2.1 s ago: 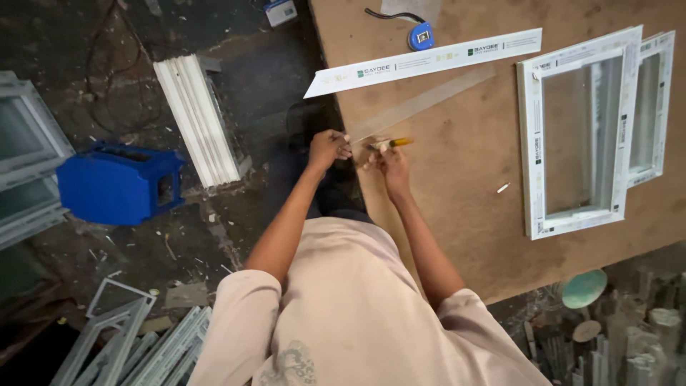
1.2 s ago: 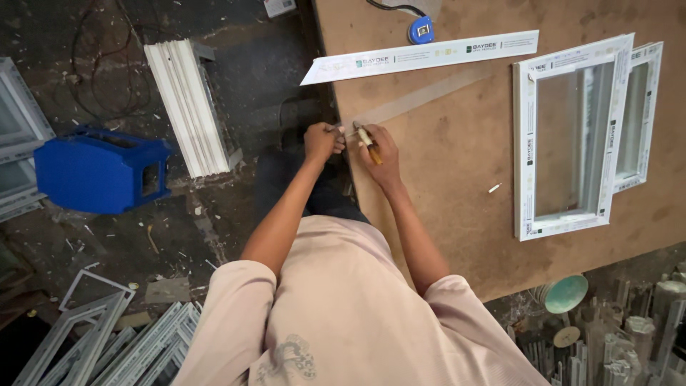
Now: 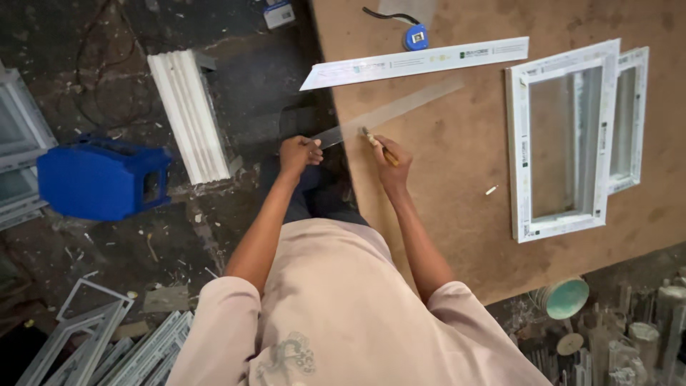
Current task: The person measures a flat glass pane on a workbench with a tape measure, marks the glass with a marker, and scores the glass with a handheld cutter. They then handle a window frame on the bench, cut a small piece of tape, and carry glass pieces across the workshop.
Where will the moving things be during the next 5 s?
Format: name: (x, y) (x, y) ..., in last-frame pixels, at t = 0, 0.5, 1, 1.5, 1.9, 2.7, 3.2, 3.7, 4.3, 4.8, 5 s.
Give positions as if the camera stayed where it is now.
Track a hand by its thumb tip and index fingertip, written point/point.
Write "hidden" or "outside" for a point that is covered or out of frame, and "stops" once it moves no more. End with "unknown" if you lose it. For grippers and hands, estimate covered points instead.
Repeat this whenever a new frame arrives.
glass cutter with amber handle: (379, 148) (393, 153) (401, 152) (395, 157) (366, 150) (411, 164) (407, 159) (377, 150) (407, 170) (388, 161) (393, 158)
long narrow glass strip: (388, 112) (381, 116) (404, 106) (402, 109) (396, 113) (391, 118) (391, 118) (392, 118) (380, 129) stops
bunch of small glass pieces: hidden hidden (328, 131) (381, 93) stops
left hand: (322, 136)/(320, 142) (317, 138)/(318, 146) (327, 130)/(328, 135) (346, 130)/(333, 132) (342, 131)/(332, 141) (326, 145)/(326, 150) (342, 111)/(330, 111) (343, 137)/(340, 142) (332, 147)/(337, 147) (312, 150)/(316, 149) (338, 124)/(332, 118)
right hand: (377, 143)/(377, 136) (392, 147)/(388, 144) (402, 145)/(396, 143) (393, 150)/(391, 145) (359, 143)/(360, 134) (411, 158)/(405, 155) (404, 153)/(400, 148) (372, 144)/(371, 135) (403, 165)/(401, 163) (388, 157)/(386, 155) (391, 153)/(388, 149)

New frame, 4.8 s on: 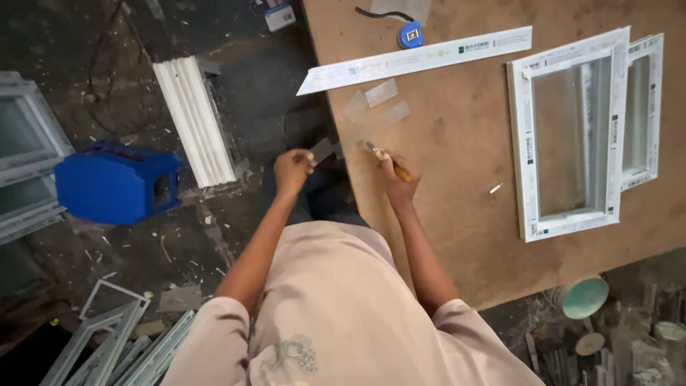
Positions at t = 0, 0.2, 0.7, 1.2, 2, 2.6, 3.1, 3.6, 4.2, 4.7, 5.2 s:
glass cutter with amber handle: (387, 162) (392, 159) (373, 153) (369, 162) (396, 178) (376, 153) (390, 167) (394, 156) (415, 163) stops
long narrow glass strip: (375, 124) (375, 124) (377, 127) (377, 127) (368, 135) (368, 135) (367, 134) (398, 127) (416, 124) (411, 126) hidden
bunch of small glass pieces: (376, 94) (376, 94) (376, 94) (376, 94) (376, 94) (376, 94) (376, 94) (376, 94) (376, 94) (377, 96) (371, 123)
left hand: (311, 152)/(316, 151) (336, 126)/(330, 119) (346, 144)/(339, 148) (343, 144)/(340, 149) (317, 148)/(315, 152) (347, 147)/(336, 149) (345, 148)/(343, 148) (354, 150)/(349, 156) (358, 118)/(345, 87) (363, 120)/(360, 98) (364, 124)/(360, 122)
right hand: (387, 158)/(385, 155) (390, 153)/(387, 150) (369, 149)/(368, 141) (364, 158)/(365, 153) (394, 174)/(391, 171) (372, 150)/(372, 142) (391, 160)/(388, 158) (401, 148)/(388, 146) (430, 139)/(441, 124) (420, 127)/(414, 115) (386, 100)/(383, 95)

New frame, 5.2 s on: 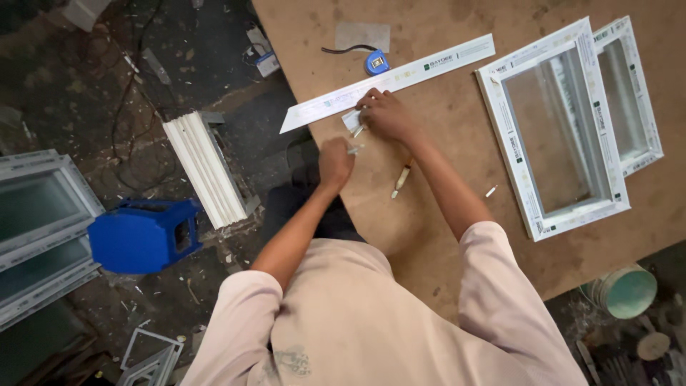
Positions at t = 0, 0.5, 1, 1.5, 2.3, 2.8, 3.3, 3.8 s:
bunch of small glass pieces: (352, 148) (338, 182) (329, 161) (321, 144) (301, 107) (285, 112) (271, 96) (342, 31)
left hand: (350, 148)/(346, 147) (338, 173)/(340, 165) (330, 158)/(338, 147) (311, 130)/(329, 128) (312, 103)/(328, 103) (298, 118)/(311, 114) (300, 85)/(312, 95) (348, 48)/(339, 28)
right hand: (366, 124)/(362, 120) (361, 124)/(353, 113) (370, 141)/(365, 133) (319, 150)/(331, 135) (296, 126)/(305, 67) (283, 125)/(286, 69) (272, 102)/(272, 53) (304, 107)/(347, 104)

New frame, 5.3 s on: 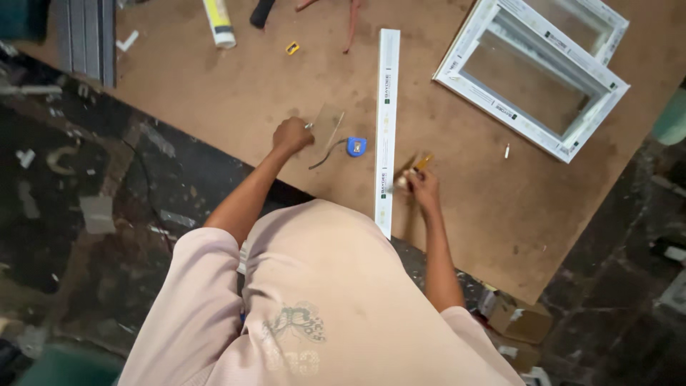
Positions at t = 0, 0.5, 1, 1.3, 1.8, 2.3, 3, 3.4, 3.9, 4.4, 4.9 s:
glass cutter with amber handle: (411, 174) (318, 141) (279, 144) (276, 145) (272, 145) (283, 157) (291, 139) (296, 149) (319, 184) (298, 169) (307, 162)
bunch of small glass pieces: (309, 127) (278, 126) (260, 145) (260, 146) (259, 145) (259, 144) (259, 144) (255, 143) (249, 171) (251, 167) (256, 154)
wide rectangular glass piece: (326, 127) (297, 130) (286, 137) (287, 138) (286, 138) (286, 137) (286, 138) (285, 137) (269, 146) (278, 144) (287, 133)
left hand: (313, 142)/(307, 137) (272, 130)/(269, 125) (267, 146)/(247, 141) (268, 146)/(249, 143) (267, 146)/(249, 142) (267, 145)/(247, 140) (267, 145)/(247, 141) (270, 145)/(246, 141) (259, 161)/(250, 163) (263, 163)/(256, 158) (271, 148)/(262, 141)
right hand: (404, 171)/(408, 176) (330, 139)/(323, 134) (290, 148)/(284, 140) (285, 151)/(281, 140) (279, 151)/(278, 140) (290, 162)/(289, 154) (297, 144)/(294, 133) (303, 153)/(304, 146) (332, 179)/(324, 179) (310, 160)/(303, 163) (317, 153)/(305, 151)

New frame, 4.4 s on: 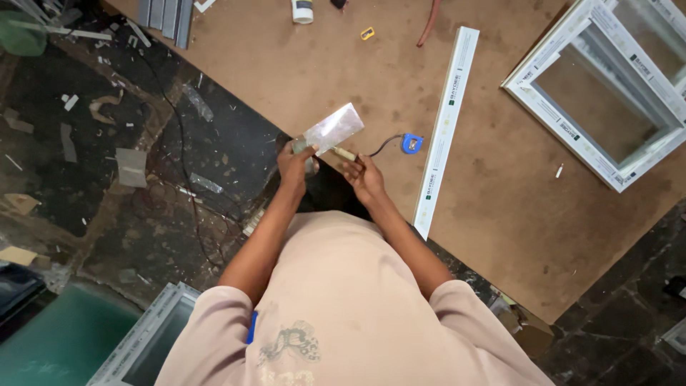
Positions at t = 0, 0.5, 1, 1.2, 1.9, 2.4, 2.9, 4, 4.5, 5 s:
glass cutter with amber handle: (349, 157) (361, 151) (360, 160) (367, 168) (368, 163) (374, 144) (379, 145) stops
bunch of small glass pieces: (302, 148) (310, 135) (310, 96) (313, 101) (335, 135) (340, 137) (333, 131) (292, 121) (293, 124) (285, 127)
wide rectangular glass piece: (333, 129) (344, 119) (344, 125) (344, 125) (351, 128) (377, 128) (377, 128) (325, 113) (303, 106) hidden
left hand: (315, 146)/(308, 139) (326, 132)/(317, 124) (322, 96)/(313, 87) (321, 100)/(313, 82) (337, 141)/(338, 113) (345, 145)/(343, 118) (336, 135)/(332, 109) (295, 106)/(302, 101) (292, 99)/(301, 101) (284, 99)/(301, 98)
right hand: (362, 149)/(353, 151) (371, 144)/(358, 140) (373, 152)/(363, 152) (381, 159)/(370, 159) (385, 156)/(376, 157) (388, 137)/(378, 140) (388, 141)/(397, 136) (325, 126)/(345, 112) (303, 115)/(323, 99) (321, 105)/(324, 73)

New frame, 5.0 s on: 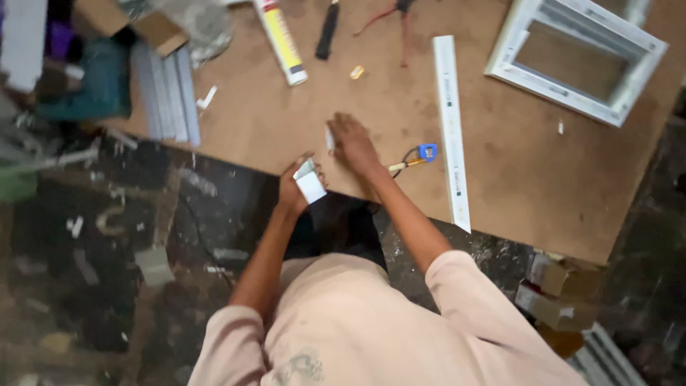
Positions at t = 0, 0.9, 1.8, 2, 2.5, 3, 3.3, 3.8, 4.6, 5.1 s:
bunch of small glass pieces: (309, 180) (328, 194) (299, 269) (259, 283) (143, 348) outside outside outside outside outside
left hand: (300, 156)/(314, 149) (319, 153)/(342, 163) (278, 244)/(282, 229) (237, 265)/(240, 251) (154, 329)/(139, 322) outside outside outside outside outside
right hand: (335, 149)/(329, 120) (336, 214)/(326, 177) (315, 278)/(261, 280) (274, 292)/(214, 294) (152, 347)/(89, 380) outside outside outside outside unknown

